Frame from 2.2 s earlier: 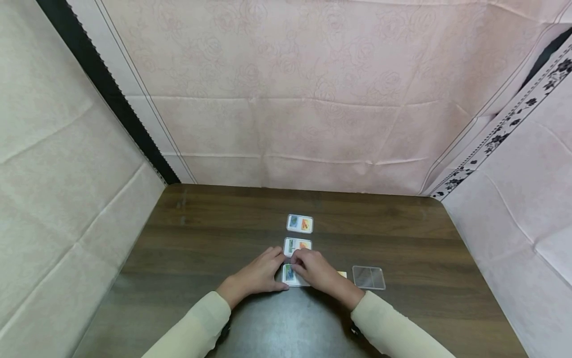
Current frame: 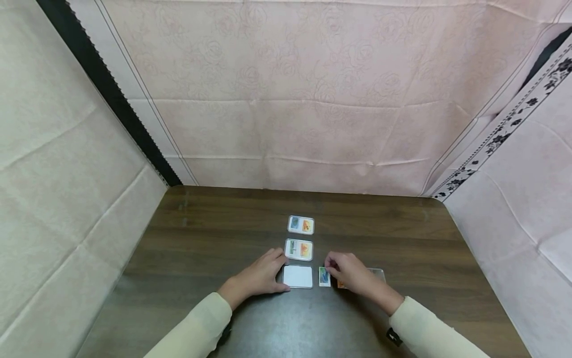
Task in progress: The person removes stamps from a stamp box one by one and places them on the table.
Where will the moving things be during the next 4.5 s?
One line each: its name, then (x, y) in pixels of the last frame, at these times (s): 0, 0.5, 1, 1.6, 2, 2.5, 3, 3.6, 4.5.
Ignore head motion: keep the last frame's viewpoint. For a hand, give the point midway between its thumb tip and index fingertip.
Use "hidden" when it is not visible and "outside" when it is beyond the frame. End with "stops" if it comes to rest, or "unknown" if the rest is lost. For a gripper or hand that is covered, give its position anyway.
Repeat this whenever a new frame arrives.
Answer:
left hand: (288, 278) (288, 278) (289, 278) (288, 278) (288, 278) (288, 277) (290, 265) (289, 250) (311, 254)
right hand: (323, 270) (324, 271) (325, 273) (324, 272) (325, 272) (325, 269) (322, 258) (307, 250) (335, 253)

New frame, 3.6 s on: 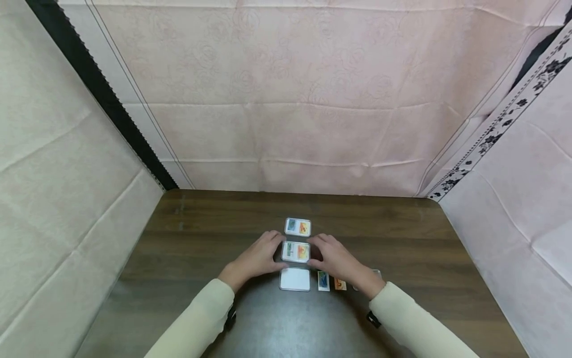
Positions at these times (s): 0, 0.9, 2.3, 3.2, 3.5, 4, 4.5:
clear plastic box lid: (375, 273) (375, 273) (375, 273) (371, 277) (372, 277) (368, 278) (359, 275)
left hand: (286, 252) (308, 256) (356, 277) (357, 280) (357, 280) (356, 278) (348, 274)
right hand: (304, 252) (332, 254) (371, 279) (370, 278) (370, 279) (368, 279) (359, 276)

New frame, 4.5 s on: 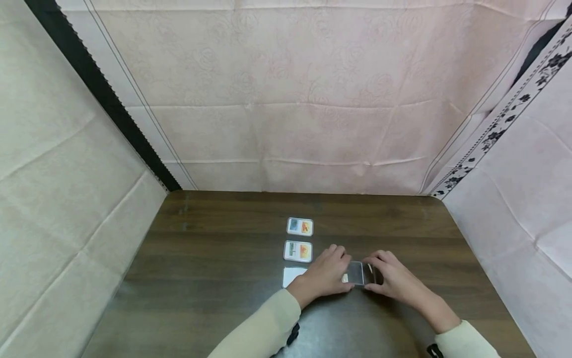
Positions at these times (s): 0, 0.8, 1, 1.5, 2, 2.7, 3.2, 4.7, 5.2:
clear plastic box lid: (358, 273) (335, 268) (328, 269) (313, 273) (304, 274) (297, 277) stops
left hand: (350, 273) (326, 268) (319, 269) (305, 272) (296, 274) (291, 276) stops
right hand: (362, 275) (338, 270) (331, 270) (318, 274) (309, 277) (302, 278) stops

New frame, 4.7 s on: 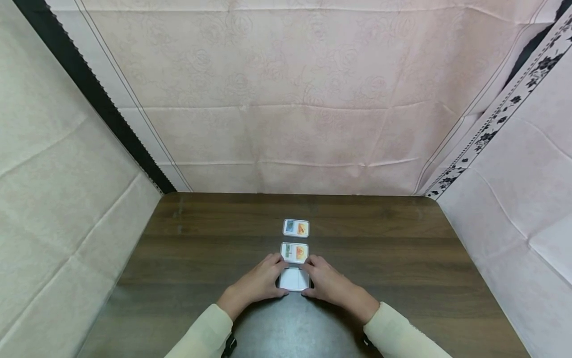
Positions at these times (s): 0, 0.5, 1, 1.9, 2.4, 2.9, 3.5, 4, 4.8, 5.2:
left hand: (289, 279) (289, 278) (288, 279) (290, 277) (290, 277) (290, 277) (290, 277) (287, 268) (287, 251) (288, 251)
right hand: (299, 282) (298, 281) (298, 281) (297, 281) (297, 281) (297, 280) (298, 280) (302, 271) (297, 253) (298, 253)

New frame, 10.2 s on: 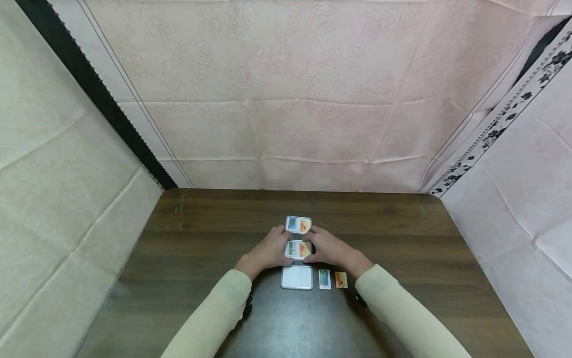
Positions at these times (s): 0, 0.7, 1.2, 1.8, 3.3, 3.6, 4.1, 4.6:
clear plastic box lid: (299, 249) (299, 248) (299, 248) (300, 248) (313, 247) (325, 245) (341, 243) (352, 246)
right hand: (301, 251) (300, 251) (301, 250) (301, 250) (316, 248) (327, 247) (343, 246) (355, 248)

